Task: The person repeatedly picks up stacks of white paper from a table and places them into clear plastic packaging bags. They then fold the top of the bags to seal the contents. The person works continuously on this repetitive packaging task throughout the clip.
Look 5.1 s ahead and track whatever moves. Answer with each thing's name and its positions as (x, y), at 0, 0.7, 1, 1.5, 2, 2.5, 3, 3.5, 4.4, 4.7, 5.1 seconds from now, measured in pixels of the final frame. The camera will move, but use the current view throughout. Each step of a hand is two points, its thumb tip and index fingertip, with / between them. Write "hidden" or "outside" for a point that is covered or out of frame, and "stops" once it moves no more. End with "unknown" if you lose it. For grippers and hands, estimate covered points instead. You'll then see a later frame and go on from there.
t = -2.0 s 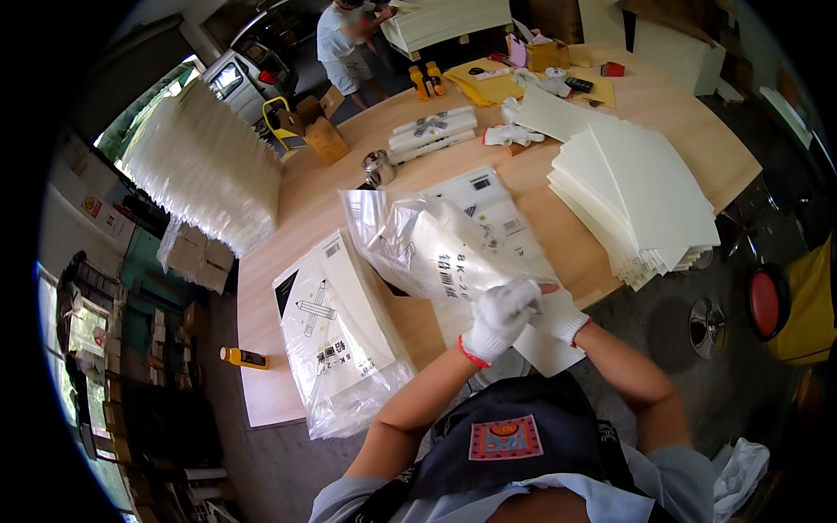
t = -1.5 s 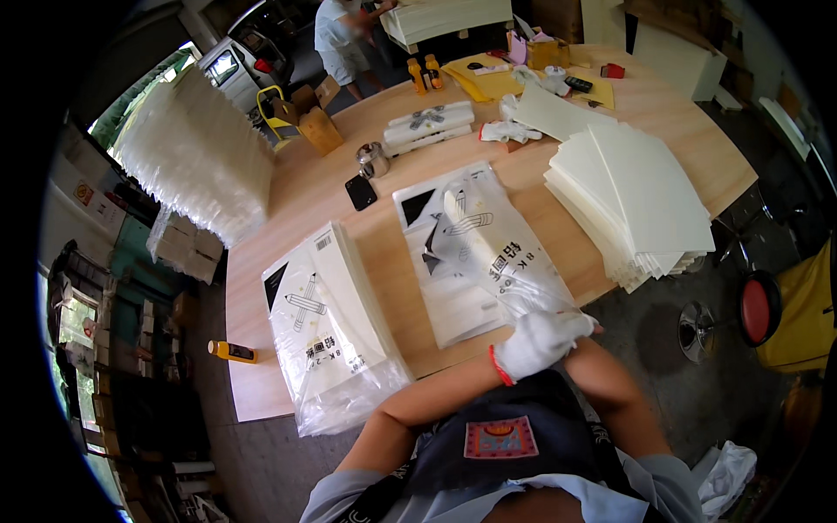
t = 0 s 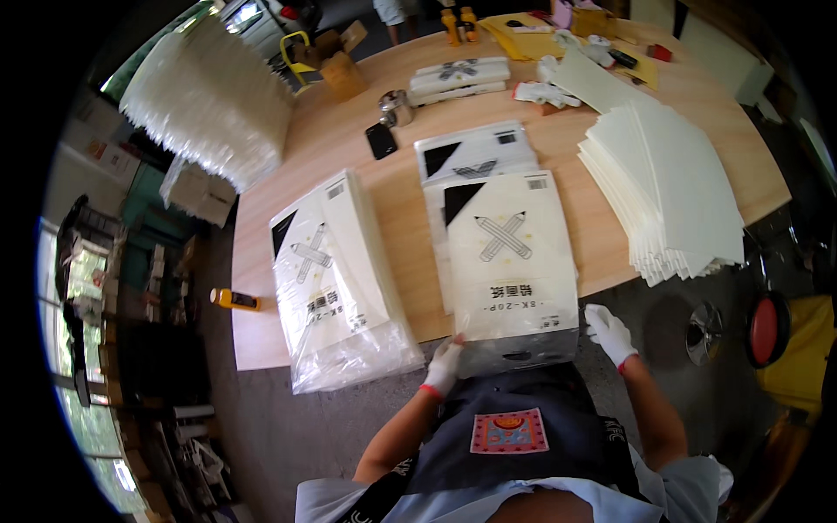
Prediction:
stack of white paper sheets: (507, 255) (325, 262) stops
clear printed plastic bag: (507, 268) (329, 277) stops
clear printed plastic bag: (476, 160) (476, 160) (476, 160) (476, 160) (501, 211) (505, 220) (545, 217) (549, 209) (493, 211) (526, 221) (530, 217)
stack of white paper sheets: (683, 180) (683, 180) (683, 180) (683, 180) (683, 180) (683, 180) (683, 180) (677, 188) (553, 242) (552, 266) (532, 236)
left hand: (456, 337)/(460, 337) (292, 355)/(286, 355) (396, 287)/(397, 273) (506, 261)/(503, 257) (505, 250)/(505, 251) (522, 227)/(534, 216) (572, 289)/(588, 280) (623, 226)/(629, 224) (501, 172)/(517, 152) (521, 323)/(533, 307) (565, 307)/(589, 298)
right hand: (591, 319)/(586, 318) (381, 312)/(391, 308) (448, 356)/(447, 352) (512, 336)/(509, 333) (519, 265)/(515, 268) (557, 259)/(554, 267) (551, 267)/(556, 261) (661, 243)/(672, 239) (608, 306)/(616, 297) (575, 272)/(567, 271) (525, 275)/(526, 252)

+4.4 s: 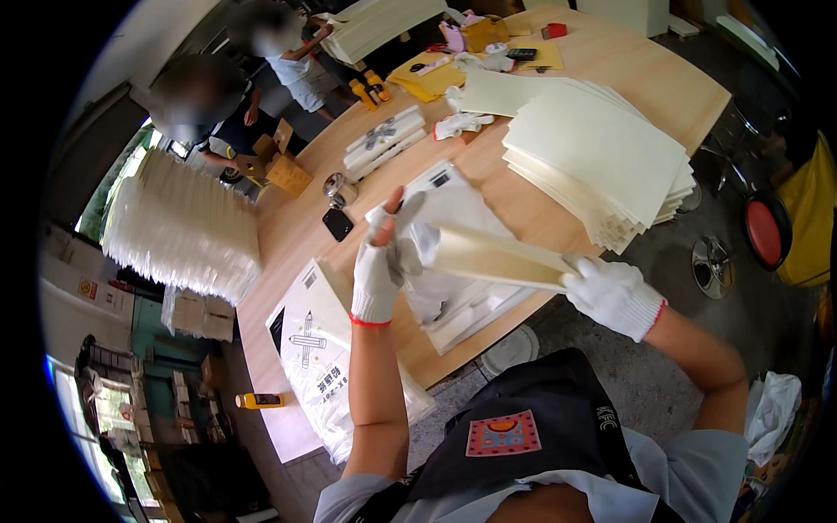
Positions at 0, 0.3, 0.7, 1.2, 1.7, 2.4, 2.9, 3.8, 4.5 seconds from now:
clear printed plastic bag: (432, 255) (453, 254) (457, 248) (467, 275) (475, 319) (327, 357) (324, 369) (331, 361) (331, 361)
stack of white paper sheets: (504, 258) (513, 279) (485, 260) (487, 308) (472, 311) (318, 345) (318, 356) (327, 347) (327, 347)
clear printed plastic bag: (389, 231) (389, 231) (389, 231) (389, 231) (389, 231) (389, 231) (389, 231) (450, 250) (446, 259)
left hand: (415, 224)/(428, 198) (494, 341)/(498, 323) (530, 311)/(548, 295) (446, 344)/(442, 344) (455, 403)/(442, 411) (379, 436)/(370, 428) (381, 434)/(378, 437) (482, 296)/(484, 293) (417, 231)/(416, 221)
right hand: (572, 293)/(578, 281) (531, 275)/(527, 277) (490, 297)/(486, 276) (551, 294)/(563, 296) (575, 338)/(580, 344) (365, 352)/(370, 348) (368, 354)/(372, 353) (508, 359)/(505, 357) (509, 280)/(522, 301)

